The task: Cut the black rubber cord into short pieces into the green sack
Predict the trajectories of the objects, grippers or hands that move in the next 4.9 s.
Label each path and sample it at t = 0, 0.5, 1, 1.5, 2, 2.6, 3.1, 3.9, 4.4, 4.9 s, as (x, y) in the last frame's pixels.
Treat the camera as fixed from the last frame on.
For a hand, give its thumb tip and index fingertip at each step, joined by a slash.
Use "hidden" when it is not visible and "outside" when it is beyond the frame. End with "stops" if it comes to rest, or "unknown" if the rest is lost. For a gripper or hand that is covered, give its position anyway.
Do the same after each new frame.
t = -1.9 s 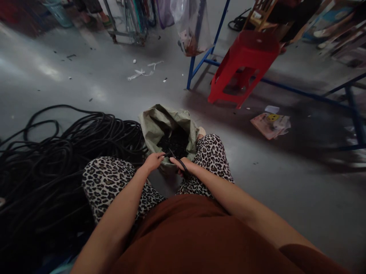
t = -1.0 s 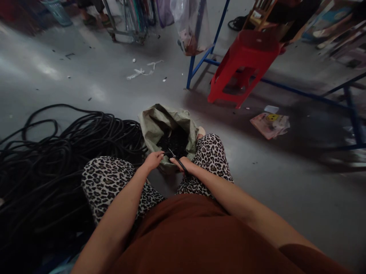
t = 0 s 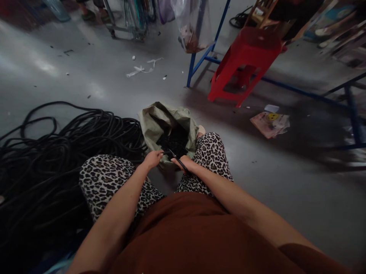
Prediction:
long black rubber cord: (164, 153) (153, 151) (156, 151) (160, 149) (162, 151) (165, 151) (165, 151) (165, 149) (162, 146) (165, 150)
left hand: (162, 155)/(165, 153) (152, 153)/(153, 149) (155, 153)/(157, 149) (159, 151)/(160, 147) (162, 153)/(163, 149) (166, 153)/(168, 151) (166, 153)/(167, 149) (164, 152)/(167, 150) (162, 149)/(164, 146) (166, 151)/(167, 149)

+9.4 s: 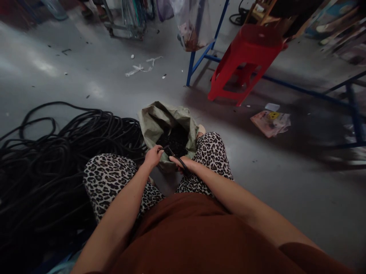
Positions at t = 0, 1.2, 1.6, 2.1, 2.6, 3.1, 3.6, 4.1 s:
left hand: (163, 151)/(163, 148) (167, 153)/(168, 150) (167, 154)/(168, 152) (166, 156)/(168, 154) (164, 152)/(164, 149) (163, 152)/(161, 149) (158, 151)/(158, 146) (163, 146)/(163, 143)

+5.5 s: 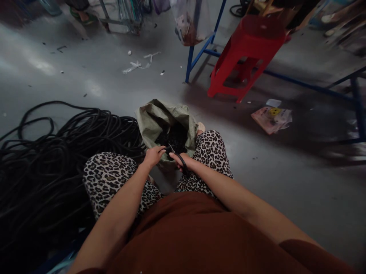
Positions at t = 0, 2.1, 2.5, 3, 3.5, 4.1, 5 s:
black-handled scissors: (178, 156) (175, 160) (175, 158) (172, 154) (183, 142) (243, 110) (184, 148)
long black rubber cord: (164, 148) (162, 150) (156, 150) (146, 147) (151, 123) (216, 69) (161, 137)
left hand: (165, 151)/(165, 148) (162, 152)/(162, 149) (158, 154)/(154, 147) (143, 152)/(143, 148) (147, 128)/(147, 122) (209, 75)/(209, 69) (158, 140)/(159, 135)
right hand: (169, 153)/(174, 164) (165, 158)/(172, 167) (165, 156)/(171, 165) (166, 151)/(169, 162) (178, 135)/(175, 147) (246, 93)/(227, 112) (177, 144)/(181, 154)

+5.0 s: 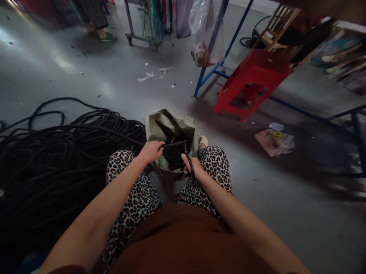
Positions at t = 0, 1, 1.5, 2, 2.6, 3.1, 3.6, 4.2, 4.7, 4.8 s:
black-handled scissors: (188, 159) (183, 165) (181, 164) (181, 164) (182, 167) (182, 168) (182, 169) (181, 166) stops
long black rubber cord: (168, 145) (164, 154) (164, 157) (166, 155) (167, 158) (167, 160) (167, 160) (165, 155) (167, 158) (167, 158)
left hand: (164, 148)/(166, 144) (162, 157)/(164, 153) (163, 159)/(166, 155) (165, 158)/(166, 154) (167, 160)/(167, 158) (166, 162)/(167, 161) (167, 162)/(166, 162) (165, 157)/(165, 155) (168, 159)/(167, 157) (168, 159)/(168, 158)
right hand: (182, 155)/(184, 165) (175, 162)/(178, 171) (173, 161)/(177, 171) (174, 160)/(177, 171) (173, 162)/(178, 173) (172, 165)/(177, 173) (172, 166)/(177, 173) (173, 162)/(177, 173) stops

